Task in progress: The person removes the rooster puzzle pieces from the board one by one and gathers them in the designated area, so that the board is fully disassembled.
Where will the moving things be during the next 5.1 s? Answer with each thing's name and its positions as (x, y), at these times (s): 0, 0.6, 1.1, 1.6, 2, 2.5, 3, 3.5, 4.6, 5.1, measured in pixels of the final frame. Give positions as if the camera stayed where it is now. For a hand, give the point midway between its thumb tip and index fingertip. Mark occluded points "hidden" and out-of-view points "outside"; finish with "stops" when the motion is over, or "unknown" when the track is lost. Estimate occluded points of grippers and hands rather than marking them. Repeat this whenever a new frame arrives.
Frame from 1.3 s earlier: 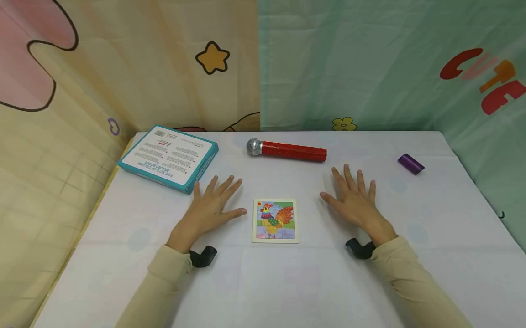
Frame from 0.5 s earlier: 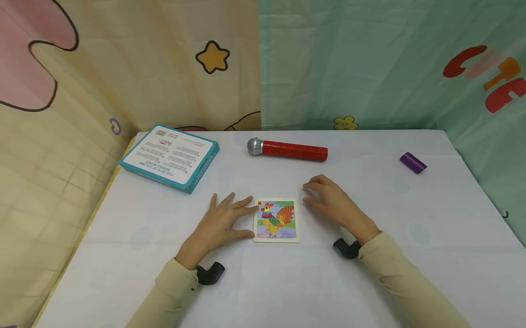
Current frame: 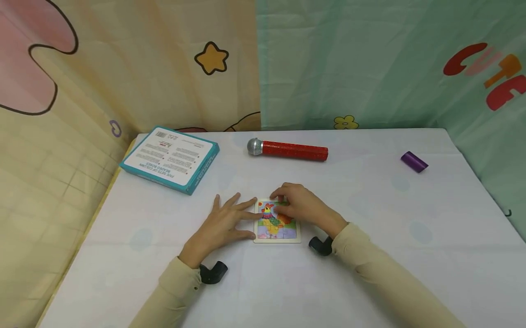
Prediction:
puzzle piece with sun and rooster face: (265, 208) (265, 208) (265, 208) (265, 208) (265, 208) (263, 207) (264, 206) (263, 206) (310, 206) (311, 206)
right hand: (270, 206) (266, 209) (265, 209) (261, 210) (264, 211) (265, 209) (265, 208) (263, 203) (311, 201) (310, 199)

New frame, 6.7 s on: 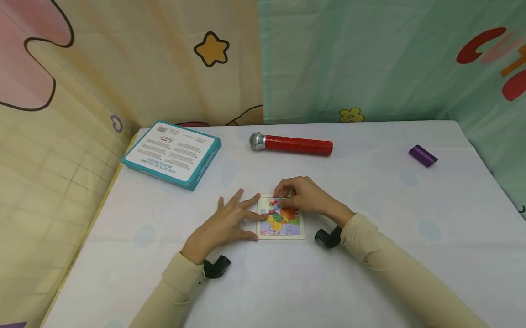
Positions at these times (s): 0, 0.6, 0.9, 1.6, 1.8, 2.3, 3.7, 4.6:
puzzle piece with sky and red comb: (276, 202) (297, 201) (321, 200) (328, 202) (327, 202) (329, 203) hidden hidden
right hand: (274, 202) (297, 198) (319, 197) (329, 200) (328, 200) (330, 200) (283, 203) (288, 203)

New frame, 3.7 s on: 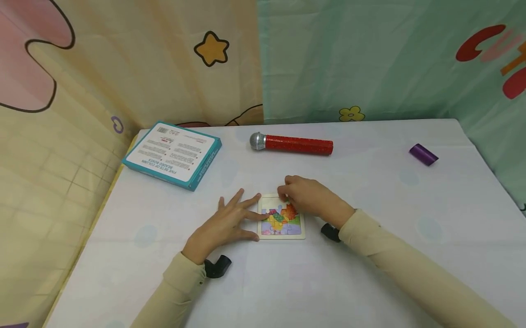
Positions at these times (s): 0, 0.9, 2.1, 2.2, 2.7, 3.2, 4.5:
puzzle piece with green corner and red tail: hidden (294, 201) (343, 203) (347, 204) stops
right hand: (283, 203) (289, 203) (340, 197) (344, 198) (346, 199) (349, 199) (269, 217)

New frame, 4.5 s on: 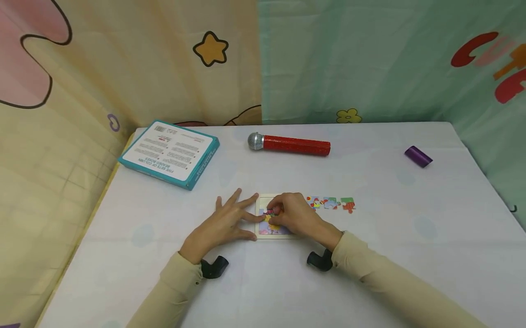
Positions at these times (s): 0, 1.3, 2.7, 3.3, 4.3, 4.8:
puzzle piece with rooster breast: (265, 215) (266, 216) (268, 215) (308, 220) (314, 219) (314, 218)
right hand: (267, 217) (267, 217) (273, 212) (312, 218) (318, 218) (317, 216)

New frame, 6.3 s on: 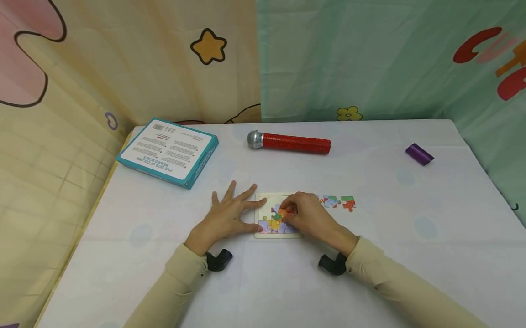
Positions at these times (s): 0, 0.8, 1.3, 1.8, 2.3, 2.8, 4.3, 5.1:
puzzle piece with green and orange rooster body: (277, 215) (278, 215) (286, 213) (322, 217) (332, 218) (332, 217) hidden hidden
right hand: (281, 215) (280, 214) (289, 211) (325, 213) (338, 215) (337, 215) (296, 214) (292, 216)

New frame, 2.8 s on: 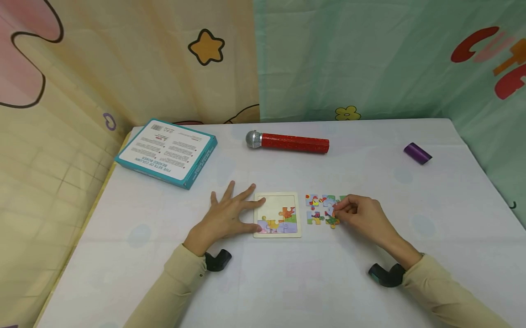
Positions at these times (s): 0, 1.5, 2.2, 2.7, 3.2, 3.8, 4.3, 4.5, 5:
puzzle piece with orange feathers and grass: (288, 214) (288, 214) (287, 214) (288, 215) (288, 216) (287, 213) (312, 214) (326, 214) (349, 216)
right hand: (335, 214) (294, 213) (291, 216) (293, 215) (293, 215) (291, 211) (316, 213) (332, 212) (356, 215)

